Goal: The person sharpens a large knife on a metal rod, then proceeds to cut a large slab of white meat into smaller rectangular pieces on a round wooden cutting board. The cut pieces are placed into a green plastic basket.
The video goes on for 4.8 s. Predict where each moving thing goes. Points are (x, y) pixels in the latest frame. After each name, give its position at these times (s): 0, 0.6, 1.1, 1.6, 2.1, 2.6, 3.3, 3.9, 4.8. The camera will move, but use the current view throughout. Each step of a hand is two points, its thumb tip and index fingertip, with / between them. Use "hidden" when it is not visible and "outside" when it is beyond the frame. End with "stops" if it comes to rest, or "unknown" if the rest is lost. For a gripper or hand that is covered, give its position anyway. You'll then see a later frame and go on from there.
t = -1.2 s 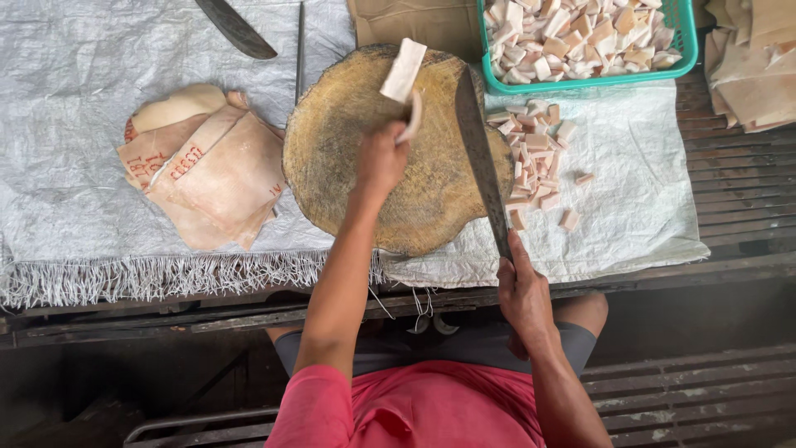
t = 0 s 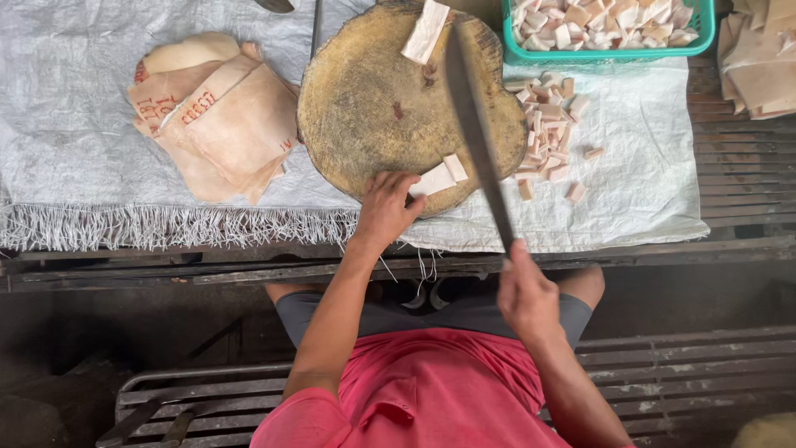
large machete-like knife: (480, 152) (435, 182) (445, 182) (536, 144) (491, 151) (496, 144) (456, 176) (463, 149) (487, 152)
white strip of pork skin: (434, 179) (424, 183) (454, 160) hidden hidden hidden hidden hidden hidden
white strip of pork skin: (425, 31) (425, 31) (425, 31) (435, 26) (431, 159) (428, 167) (421, 172) (412, 173) (494, 128)
left hand: (422, 196)/(415, 179) (409, 200)/(397, 186) (374, 131)/(366, 121) (437, 62)/(415, 28) (418, 162)/(423, 142) (417, 192)/(406, 159) (416, 190)/(408, 162) (418, 193)/(400, 161) (414, 175)/(418, 161)
right hand: (505, 267)/(512, 235) (484, 270)/(481, 237) (494, 264)/(493, 231) (537, 232)/(553, 202) (510, 246)/(522, 211) (507, 253)/(517, 223) (496, 253)/(495, 216) (501, 259)/(510, 226) (514, 240)/(522, 204)

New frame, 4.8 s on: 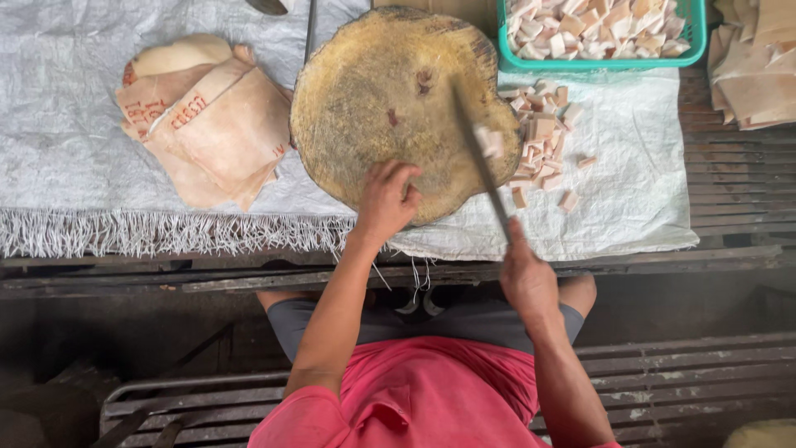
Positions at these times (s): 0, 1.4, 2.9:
large machete-like knife: (483, 165) (279, 112) (467, 159)
large stamped slab of pork skin: (221, 133) (216, 125) (430, 155)
left hand: (409, 187)/(414, 173) (248, 129)/(230, 113) (405, 154)/(391, 145)
right hand: (509, 253)/(517, 218) (322, 176)/(321, 141) (491, 246)/(497, 214)

